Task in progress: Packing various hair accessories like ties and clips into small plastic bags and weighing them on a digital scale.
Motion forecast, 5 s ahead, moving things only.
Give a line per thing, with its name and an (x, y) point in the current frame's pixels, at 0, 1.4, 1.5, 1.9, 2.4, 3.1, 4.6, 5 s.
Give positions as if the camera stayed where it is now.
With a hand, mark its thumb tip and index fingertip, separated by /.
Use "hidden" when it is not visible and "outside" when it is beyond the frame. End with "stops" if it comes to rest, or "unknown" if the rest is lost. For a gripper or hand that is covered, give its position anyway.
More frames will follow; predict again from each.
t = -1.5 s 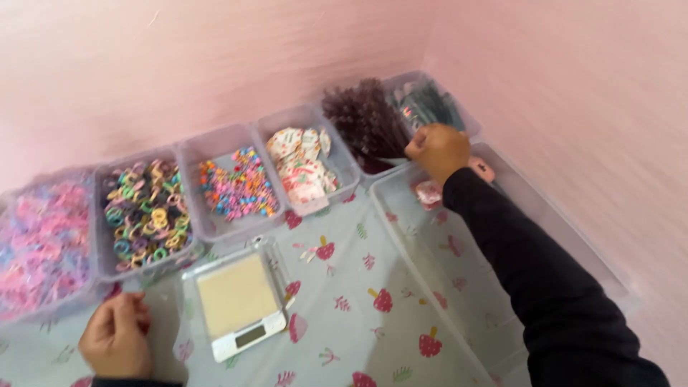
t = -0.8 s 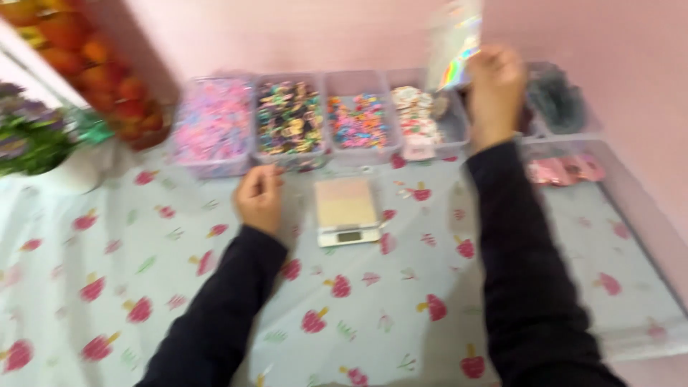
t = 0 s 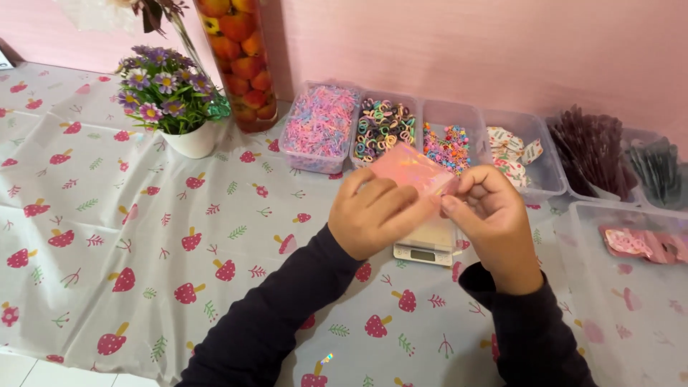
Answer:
pink holographic zip bag: (411, 177) (416, 184) (424, 175) (429, 159) (421, 152) (419, 151) (415, 171) (353, 184)
white floral thank-you card: hidden hidden hidden hidden hidden (497, 120) hidden (345, 193)
left hand: (425, 200)/(433, 202) (422, 208)/(419, 170) (431, 197)/(429, 161) (437, 181)/(431, 143) (429, 172)/(421, 136) (428, 171)/(418, 134) (424, 186)/(416, 144) (367, 205)/(346, 165)
right hand: (445, 198)/(460, 192) (521, 143)/(520, 138) (506, 152)/(512, 145) (500, 137)/(502, 138) (488, 141)/(499, 134) (506, 112)/(510, 118) (418, 174)/(415, 161) (434, 156)/(428, 150)

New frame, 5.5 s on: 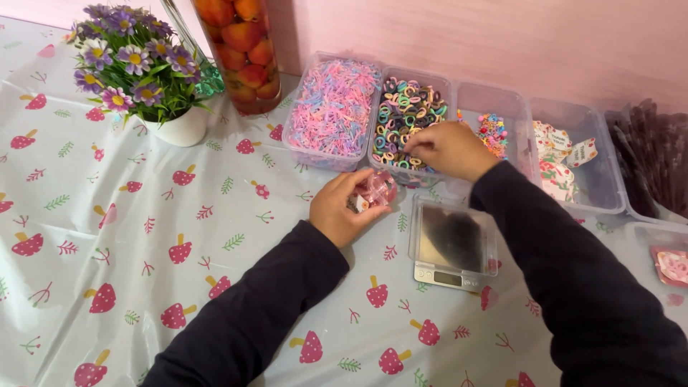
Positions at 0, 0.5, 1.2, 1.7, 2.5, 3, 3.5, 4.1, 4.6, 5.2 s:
pink hair ties (small bunch): hidden hidden hidden (428, 98) (400, 99) (386, 137) hidden hidden (389, 144) (383, 200)
right hand: (413, 151)/(407, 150) (419, 142)/(409, 143) (421, 142)/(392, 132) (436, 106)/(427, 102) (402, 100)/(405, 97) (388, 141)/(380, 130) (385, 151)/(382, 147) (385, 150)/(382, 146) (393, 143)/(388, 142) (389, 199)/(381, 194)

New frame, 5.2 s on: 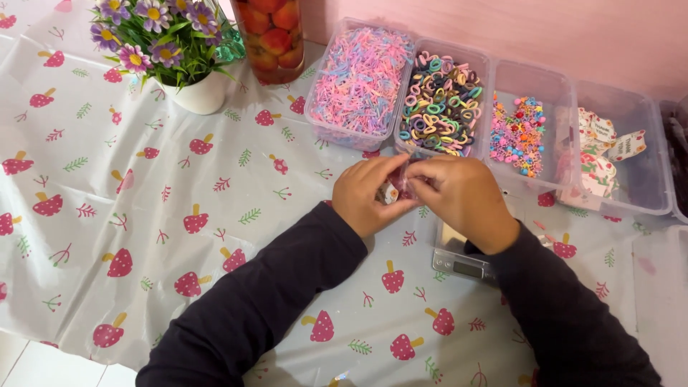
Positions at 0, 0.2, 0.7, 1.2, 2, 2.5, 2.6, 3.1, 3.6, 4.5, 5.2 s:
pink holographic zip bag: (397, 186) (401, 187) (405, 191) (405, 194) (404, 201) (410, 196) (410, 196) (413, 201) (413, 195) (393, 168) (394, 170)
white floral thank-you card: (390, 193) (393, 195) (395, 197) (395, 201) (397, 208) (398, 204) (399, 205) (401, 208) (399, 203) (378, 181) (380, 183)
left hand: (418, 202)/(408, 155) (420, 203)/(410, 156) (425, 208)/(415, 159) (427, 212)/(417, 163) (432, 217)/(423, 170) (429, 215)/(420, 167) (430, 215)/(422, 168) (434, 220)/(426, 174) (430, 215)/(424, 167) (414, 189)/(391, 145) (414, 190)/(393, 145)
right hand: (413, 183)/(405, 177) (427, 188)/(402, 183) (431, 189)/(413, 176) (439, 199)/(421, 187) (412, 199)/(402, 200) (434, 211)/(420, 197) (430, 221)/(422, 204) (432, 230)/(425, 215) (437, 216)/(438, 208) (414, 100)/(408, 94) (424, 117)/(418, 116)

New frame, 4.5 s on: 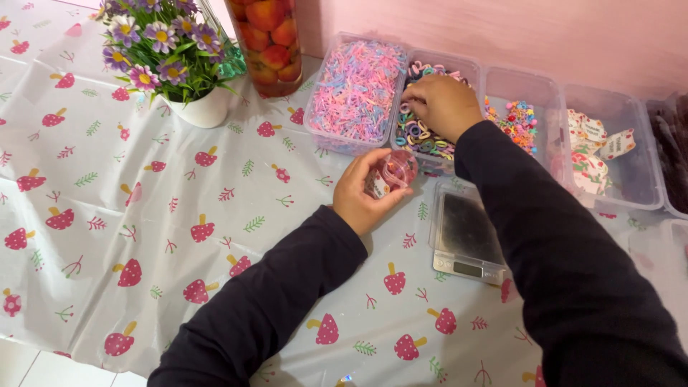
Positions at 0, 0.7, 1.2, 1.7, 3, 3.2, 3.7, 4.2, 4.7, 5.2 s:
small pink hair tie: hidden hidden (416, 115) (395, 186) hidden hidden hidden hidden hidden hidden
small pink hair tie: hidden hidden hidden hidden (419, 94) (409, 111) (391, 176) hidden hidden hidden
small pink hair tie: hidden hidden hidden hidden hidden hidden hidden hidden (413, 124) (390, 179)
right hand: (410, 108)/(404, 102) (420, 124)/(414, 123) (420, 117)/(418, 107) (405, 180)/(396, 179) (418, 97)/(417, 90) (407, 116)/(410, 103) (401, 176)/(383, 176) (422, 118)/(414, 117) (418, 122)/(416, 116) (396, 177)/(392, 182)

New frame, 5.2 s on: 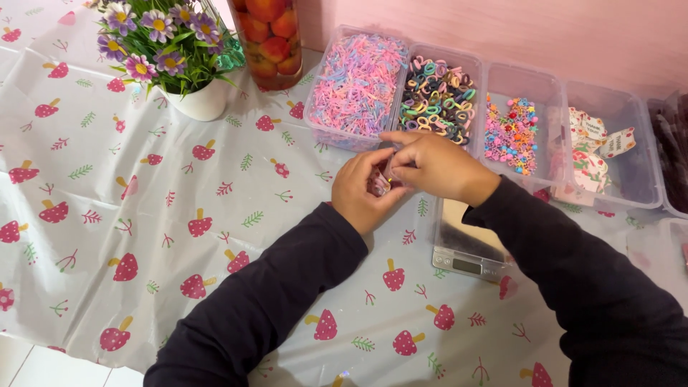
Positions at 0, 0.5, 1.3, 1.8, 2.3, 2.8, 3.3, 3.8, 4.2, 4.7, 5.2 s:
small pink hair tie: hidden hidden (433, 131) (388, 179) (381, 180) (380, 181) (380, 180) (379, 179) hidden hidden hidden
small pink hair tie: hidden hidden hidden hidden hidden hidden hidden (398, 154) (384, 172) hidden hidden
right hand: (395, 174)/(392, 178) (449, 142)/(435, 141) (435, 139)/(425, 120) (404, 174)/(391, 171) (447, 114)/(437, 109) (439, 125)/(441, 116) (439, 126)/(439, 125) (403, 157)/(400, 149) (396, 168)/(388, 163) (472, 88)/(455, 87) (439, 104)/(436, 99)

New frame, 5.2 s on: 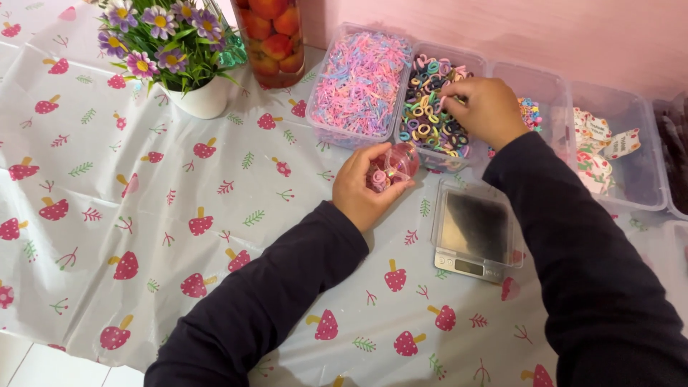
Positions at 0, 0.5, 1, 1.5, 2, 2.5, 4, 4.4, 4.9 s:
small pink hair tie: (442, 103) (389, 174) hidden hidden hidden hidden hidden hidden hidden
right hand: (443, 103)/(440, 98) (399, 171)/(392, 168) (415, 173)/(383, 175) (465, 96)/(453, 95) (454, 98)/(440, 102) (444, 106)/(444, 107) (474, 112)/(478, 111) (409, 167)/(404, 158) (411, 166)/(405, 162)

